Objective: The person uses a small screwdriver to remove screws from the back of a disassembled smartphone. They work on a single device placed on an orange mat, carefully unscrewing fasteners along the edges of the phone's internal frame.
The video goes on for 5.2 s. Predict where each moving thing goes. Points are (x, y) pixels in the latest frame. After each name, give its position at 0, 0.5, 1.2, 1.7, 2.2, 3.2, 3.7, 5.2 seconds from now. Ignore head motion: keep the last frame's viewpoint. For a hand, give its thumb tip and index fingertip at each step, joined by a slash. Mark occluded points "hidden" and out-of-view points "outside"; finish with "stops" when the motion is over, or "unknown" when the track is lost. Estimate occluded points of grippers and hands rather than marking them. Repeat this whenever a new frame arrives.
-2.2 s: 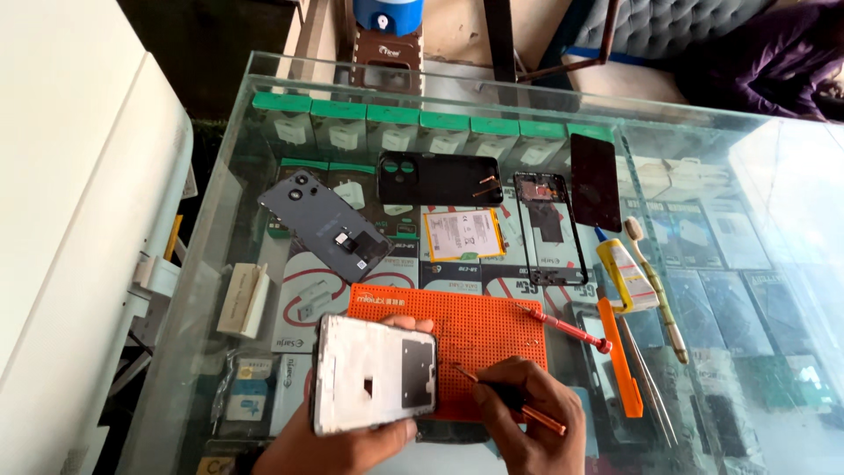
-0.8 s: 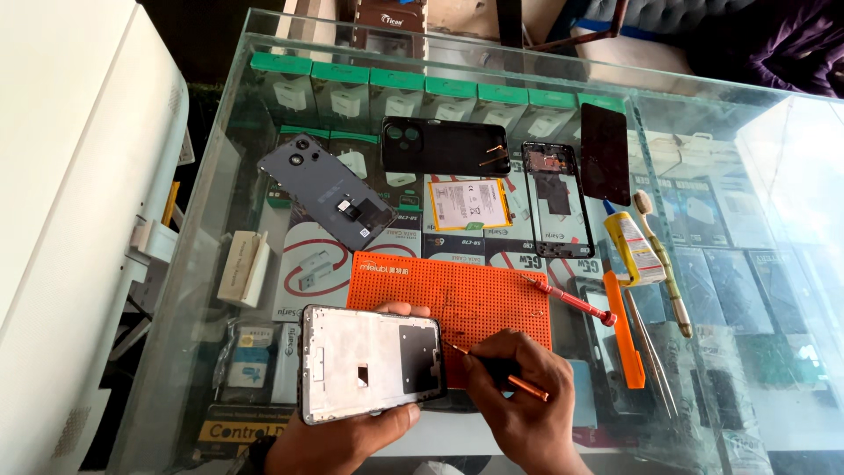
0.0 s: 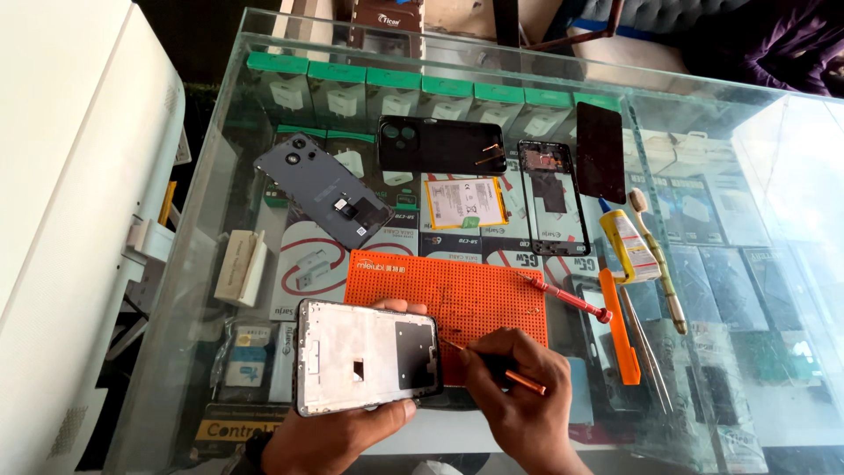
silver smartphone internal frame: (368, 356) (369, 356) (367, 351) (367, 351) (366, 348) (368, 350) (365, 349) (366, 339)
left hand: (409, 405)/(409, 323) (410, 407)/(404, 316) (407, 403)/(411, 326) (409, 400)/(415, 329) (410, 398)/(419, 341) (410, 400)/(413, 327) (408, 400)/(417, 340) (405, 396)/(410, 361)

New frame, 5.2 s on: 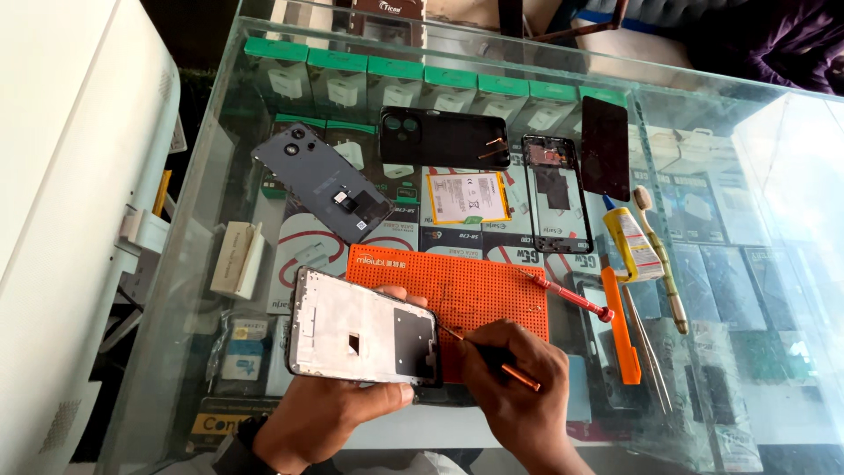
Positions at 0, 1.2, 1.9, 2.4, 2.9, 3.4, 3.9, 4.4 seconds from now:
silver smartphone internal frame: (364, 334) (361, 331) (361, 321) (375, 286) stops
black and copper precision screwdriver: (492, 358) (488, 353) (500, 342) (492, 364) (493, 382) (493, 393) (496, 394) (486, 394)
left hand: (403, 392)/(409, 357) (400, 390)/(402, 310) (395, 380)/(400, 292) (381, 320)/(382, 302) (374, 309)/(372, 291) stops
right hand: (465, 348)/(473, 346) (464, 347)/(471, 343) (477, 337)/(483, 324) (483, 373)/(468, 363) (468, 380)/(476, 366) (461, 380)/(473, 380) (469, 377)/(476, 381) (456, 376)/(468, 381)

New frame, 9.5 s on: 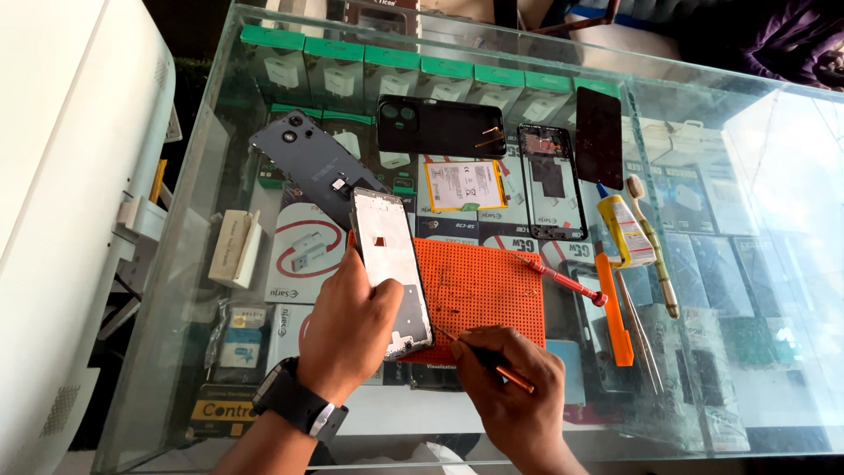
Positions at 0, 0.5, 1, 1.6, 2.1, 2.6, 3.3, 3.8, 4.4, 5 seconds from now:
left hand: (382, 281)/(377, 272) (384, 281)/(379, 265) (383, 280)/(380, 260) (382, 286)/(376, 261) (383, 285)/(381, 260) (383, 289)/(379, 271) (379, 294)/(377, 289) (381, 300)/(373, 303) stops

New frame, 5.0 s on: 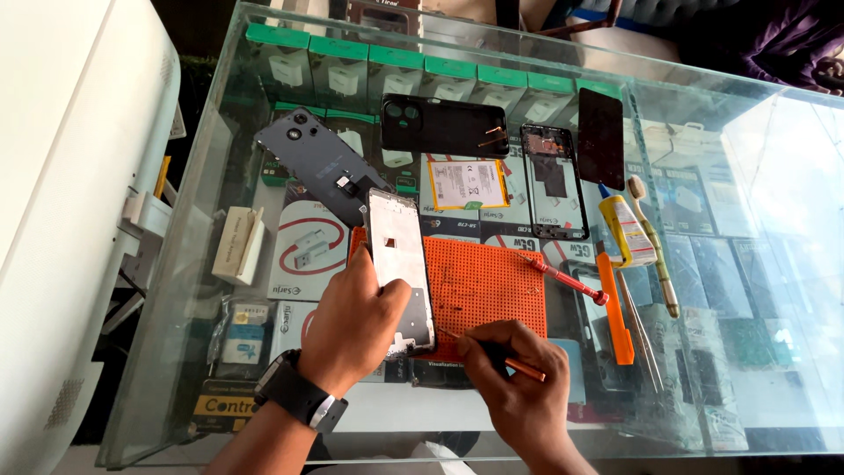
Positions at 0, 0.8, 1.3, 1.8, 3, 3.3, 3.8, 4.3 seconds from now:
black and copper precision screwdriver: (493, 355) (487, 346) (493, 335) (488, 350) stops
right hand: (466, 347)/(473, 345) (462, 336)/(470, 332) (463, 325)/(463, 315) (458, 341)/(468, 334) (457, 331)/(467, 328) stops

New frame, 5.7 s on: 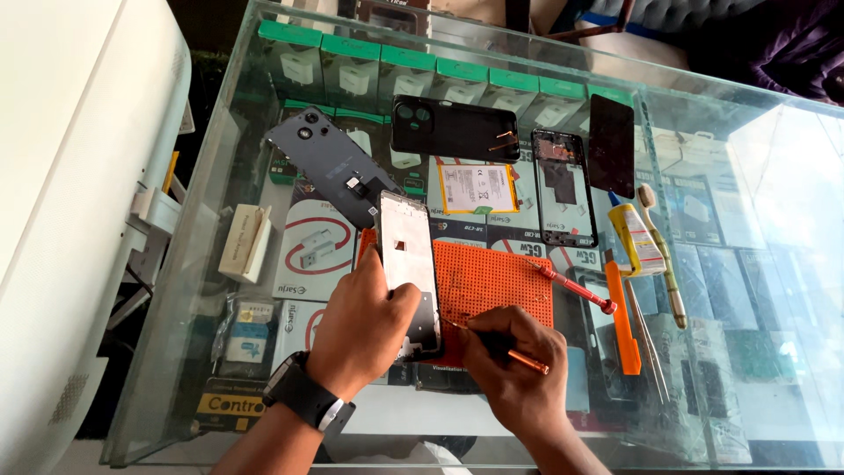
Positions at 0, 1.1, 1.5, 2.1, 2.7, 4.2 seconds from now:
left hand: (392, 294)/(393, 289) (392, 299)/(389, 298) (389, 299)/(381, 304) (395, 297)/(394, 289) (393, 300)/(384, 303) (399, 298)/(394, 294)
right hand: (468, 337)/(474, 333) (467, 332)/(472, 328) (463, 327)/(471, 323) (465, 331)/(471, 327) (464, 332)/(470, 330) (466, 312)/(466, 301)

